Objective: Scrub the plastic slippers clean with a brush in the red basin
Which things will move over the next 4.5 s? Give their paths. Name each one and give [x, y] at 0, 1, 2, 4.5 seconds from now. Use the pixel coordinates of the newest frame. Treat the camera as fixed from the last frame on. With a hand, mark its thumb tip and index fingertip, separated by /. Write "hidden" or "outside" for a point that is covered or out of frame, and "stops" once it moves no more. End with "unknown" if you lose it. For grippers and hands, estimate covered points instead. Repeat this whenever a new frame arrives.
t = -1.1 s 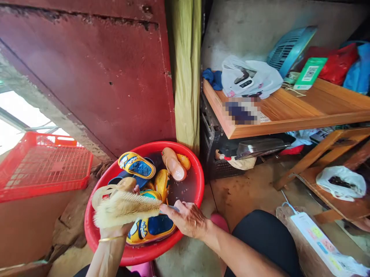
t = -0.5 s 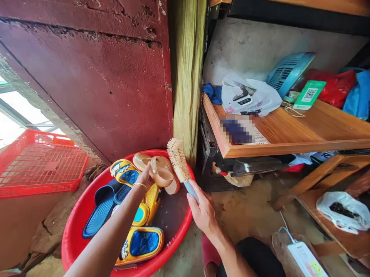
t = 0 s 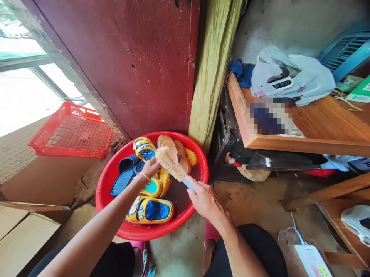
scrub brush with blue handle: [176, 169] [176, 181] [169, 186] [167, 203]
yellow slipper with blue insole: [150, 210] [155, 198] [159, 183] [150, 172]
left hand: [165, 158]/[164, 159] [145, 188]/[147, 187] [154, 182]/[145, 172] [152, 183]/[153, 175]
right hand: [190, 190]/[186, 176] [192, 201]/[185, 187] [187, 206]/[180, 194] [186, 226]/[175, 225]

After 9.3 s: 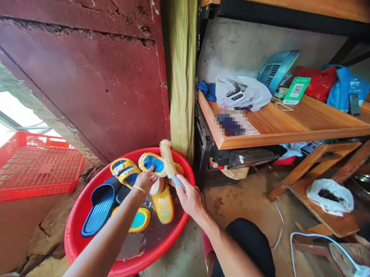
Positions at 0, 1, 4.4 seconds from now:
scrub brush with blue handle: [171, 165] [153, 204] [155, 198]
yellow slipper with teal insole: [133, 219] [127, 228] [110, 212]
right hand: [179, 187]/[176, 175] [170, 213]/[164, 207] [169, 217]/[161, 208]

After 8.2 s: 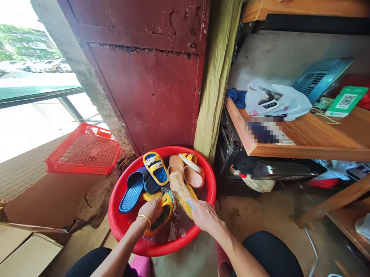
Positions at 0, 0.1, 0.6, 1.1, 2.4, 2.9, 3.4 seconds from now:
scrub brush with blue handle: [182, 191] [185, 186] [173, 194] [187, 186] [203, 166] [175, 190] [182, 174]
yellow slipper with teal insole: [160, 214] [158, 212] [152, 192] [154, 188] [174, 167] stops
yellow slipper with textured sole: [188, 202] [188, 202] [188, 202] [188, 202] [191, 207] [182, 209] [165, 214]
left hand: [162, 209]/[164, 202] [158, 207]/[161, 200] [143, 196]/[146, 185] [148, 192]/[148, 183] [186, 201]/[180, 194] [184, 220]/[183, 200] [165, 232]/[164, 210]
right hand: [194, 211]/[186, 200] [195, 208]/[187, 195] [182, 217]/[176, 201] [198, 205]/[191, 193] [210, 187]/[205, 175] [194, 203]/[184, 196] [191, 187]/[184, 180]

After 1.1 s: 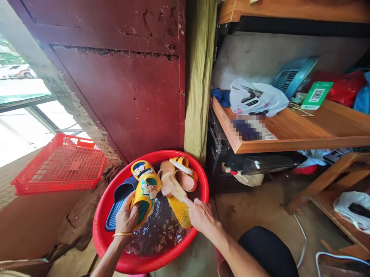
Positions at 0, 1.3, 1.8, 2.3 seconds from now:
scrub brush with blue handle: [179, 191] [193, 170] [165, 198] [173, 179]
yellow slipper with teal insole: [145, 198] [165, 173] stops
yellow slipper with textured sole: [180, 211] [189, 214] [178, 220] [152, 231]
left hand: [137, 203]/[137, 194] [180, 207]/[174, 200] [179, 227]/[176, 206] [159, 243]/[157, 220]
right hand: [192, 210]/[184, 198] [201, 190]/[196, 178] [186, 208]/[176, 203] [184, 191]/[176, 185]

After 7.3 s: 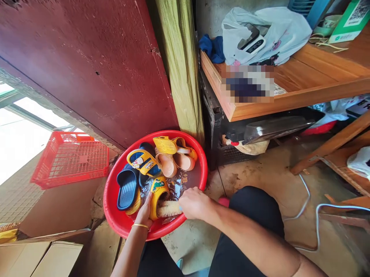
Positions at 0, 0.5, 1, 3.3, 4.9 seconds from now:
scrub brush with blue handle: [171, 209] [169, 196] [178, 196] [165, 185] [174, 157]
yellow slipper with textured sole: [158, 196] [158, 198] [157, 199] [155, 202] [156, 147]
right hand: [185, 207]/[184, 205] [179, 202]/[177, 201] [193, 197]/[191, 196] [180, 194]/[176, 188] [188, 170]/[184, 165]

